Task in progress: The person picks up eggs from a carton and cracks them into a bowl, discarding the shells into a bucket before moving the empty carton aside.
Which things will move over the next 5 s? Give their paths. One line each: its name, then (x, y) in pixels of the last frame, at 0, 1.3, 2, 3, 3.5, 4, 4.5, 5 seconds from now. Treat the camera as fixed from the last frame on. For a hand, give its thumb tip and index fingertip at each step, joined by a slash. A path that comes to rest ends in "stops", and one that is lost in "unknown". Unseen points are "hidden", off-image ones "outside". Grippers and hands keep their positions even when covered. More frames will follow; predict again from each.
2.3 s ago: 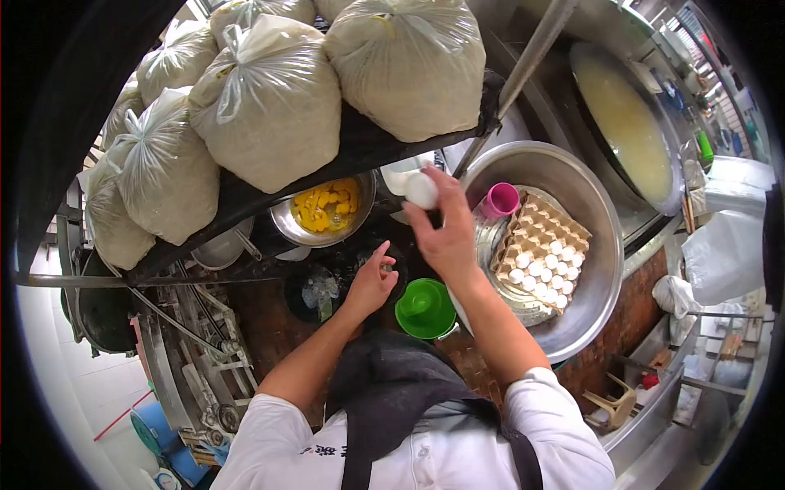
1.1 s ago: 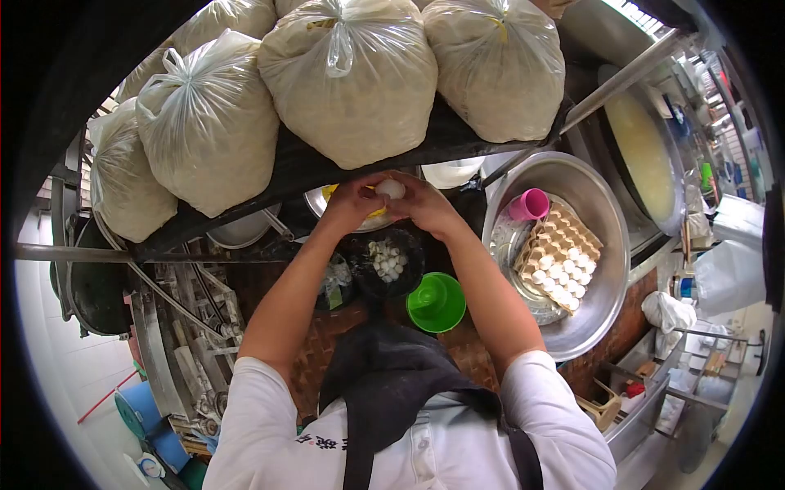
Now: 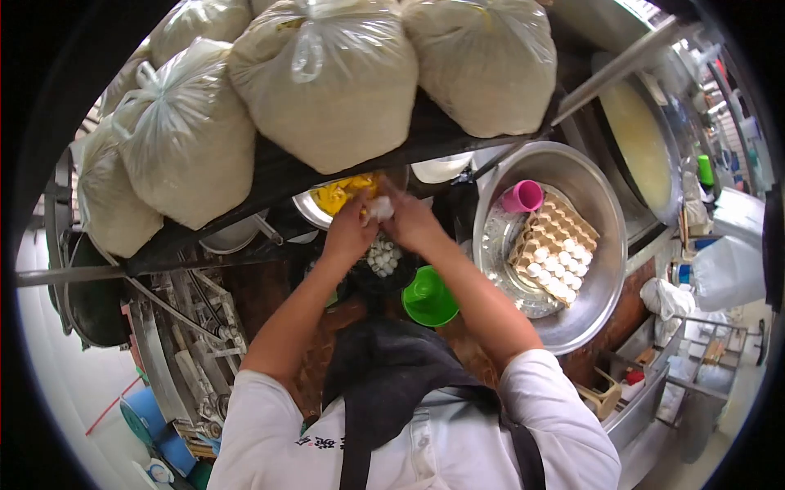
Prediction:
white egg: hidden (569, 243) (570, 245) (448, 143) (385, 206) (382, 210) (379, 214) hidden
left hand: (375, 222)/(367, 193) (437, 276)/(434, 253) (424, 284)/(420, 262) (408, 228)/(405, 214) (382, 212)/(384, 195) (353, 185)/(345, 170) (374, 225)/(365, 197) (419, 267)/(414, 243)
right hand: (384, 221)/(384, 182) (565, 241)/(577, 241) (565, 246)/(577, 242) (440, 158)/(458, 122) (392, 200)/(389, 189) (358, 183)/(357, 173) (387, 214)/(384, 181) (565, 229)/(569, 223)

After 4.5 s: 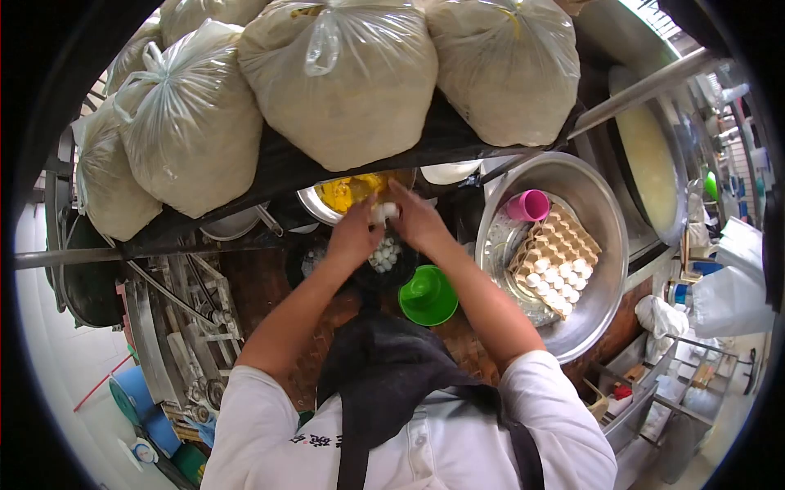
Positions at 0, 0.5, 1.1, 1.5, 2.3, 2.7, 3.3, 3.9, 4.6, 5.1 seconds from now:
white egg: (578, 265) (578, 265) (580, 265) (588, 258) (459, 149) (397, 193) (391, 220) (386, 243) hidden hidden
left hand: (378, 224)/(371, 195) (420, 270)/(416, 244) (472, 282)/(473, 256) (462, 279)/(461, 254) (408, 208)/(403, 190) (390, 203)/(388, 181) (357, 174)/(352, 159) (379, 250)/(377, 226) (494, 295)/(495, 277) (508, 296)/(509, 277)
right hand: (391, 214)/(391, 180) (568, 243)/(574, 236) (575, 263)/(588, 261) (592, 267)/(589, 254) (448, 166)/(474, 130) (404, 187)/(392, 183) (367, 179)/(365, 164) (396, 255)/(395, 220) (584, 270)/(594, 273) (597, 272)/(591, 263)

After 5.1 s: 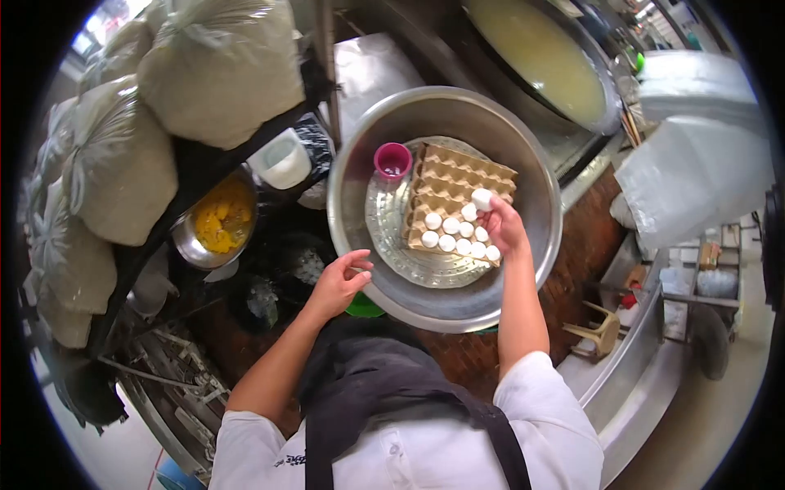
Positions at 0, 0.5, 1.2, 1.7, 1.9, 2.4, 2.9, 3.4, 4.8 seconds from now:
white egg: (483, 198) (161, 200) (189, 248) (184, 237) (197, 248) (232, 275) hidden hidden hidden
white egg: (433, 220) (433, 220) (433, 220) (433, 220) (433, 220) (433, 220) (428, 225) (412, 214) (207, 232)
left hand: (368, 276)/(368, 253) (251, 249)/(248, 230) (211, 249)/(211, 230) (202, 233)/(197, 221) (201, 230)/(196, 223) (246, 279)/(231, 255) (279, 288)/(273, 266) (286, 285)/(280, 262) (204, 241)/(203, 226)
right hand: (492, 201)/(483, 193) (202, 201)/(185, 164) (203, 239)/(209, 221) (202, 235)/(194, 219) (213, 227)/(208, 217) (254, 276)/(236, 244) (423, 220)/(442, 208) (418, 210)/(404, 202) (207, 246)/(208, 224)

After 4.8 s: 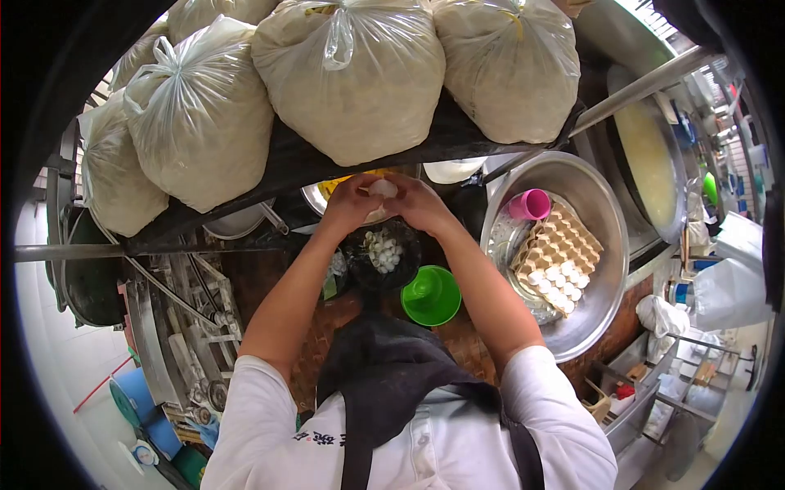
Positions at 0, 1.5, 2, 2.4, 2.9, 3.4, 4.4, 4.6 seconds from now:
white egg: hidden hidden (566, 267) (566, 266) (580, 262) (569, 248) stops
left hand: (380, 196)/(376, 180) (420, 266)/(418, 237) (443, 277)/(441, 247) unknown
right hand: (384, 203)/(384, 182) (566, 264)/(577, 263) (562, 269)/(574, 270) (562, 270)/(574, 266) (587, 268)/(587, 259) (566, 248)/(574, 245) stops

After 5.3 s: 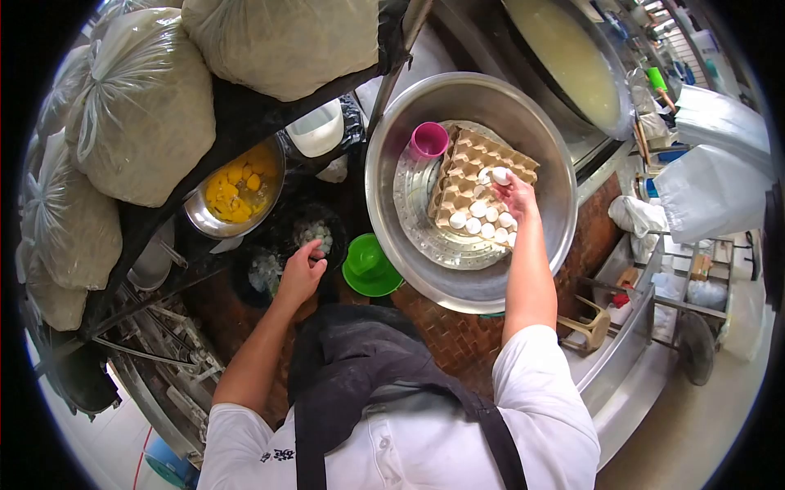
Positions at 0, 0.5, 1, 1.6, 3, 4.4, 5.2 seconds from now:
white egg: (500, 176) (398, 159) (248, 139) (233, 202) (248, 219) hidden hidden
white egg: hidden hidden hidden hidden hidden (523, 203) (237, 128)
left hand: (324, 262)/(319, 242) (312, 252)/(307, 232) (279, 243)/(276, 224) (229, 215)/(226, 195) (247, 235)/(238, 212) (385, 250)/(381, 229) (231, 213)/(229, 194)
right hand: (508, 172)/(499, 173) (396, 168)/(406, 143) (248, 154)/(245, 113) (233, 215)/(231, 191) (257, 227)/(240, 189) (532, 209)/(525, 195) (242, 144)/(233, 106)

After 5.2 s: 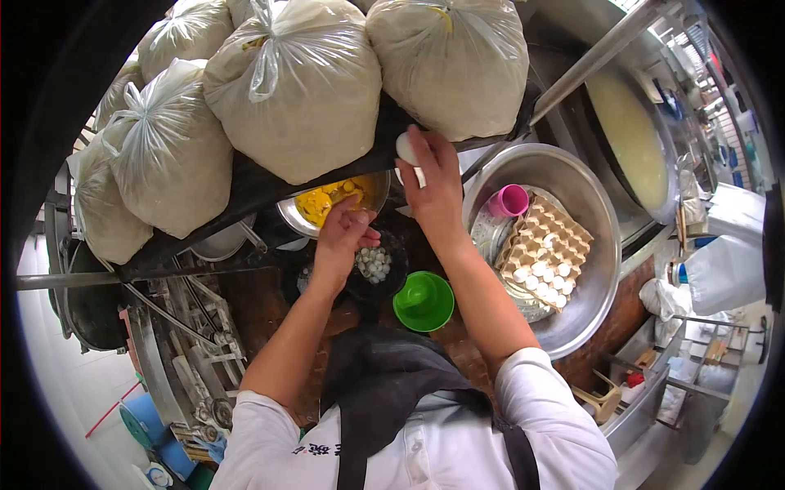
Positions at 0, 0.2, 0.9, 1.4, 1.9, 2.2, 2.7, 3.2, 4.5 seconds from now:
white egg: (410, 148) (422, 156) (362, 215) (334, 192) (351, 210) hidden hidden hidden hidden
white egg: (564, 271) (564, 271) (564, 271) (564, 271) (564, 271) (564, 271) (564, 270) (567, 259) (359, 207)
left hand: (363, 216)/(356, 198) (367, 223)/(361, 204) (358, 224)/(355, 208) (332, 199)/(327, 188) (348, 223)/(335, 197) (357, 264)/(343, 242) (405, 272)/(398, 251) (411, 273)/(405, 251) (360, 219)/(358, 198)
right hand: (405, 162)/(416, 130) (415, 166)/(424, 142) (362, 226)/(360, 205) (337, 203)/(333, 186) (359, 219)/(359, 186) (432, 243)/(434, 227) (563, 269)/(573, 267) (574, 263)/(567, 255) (363, 214)/(359, 199)

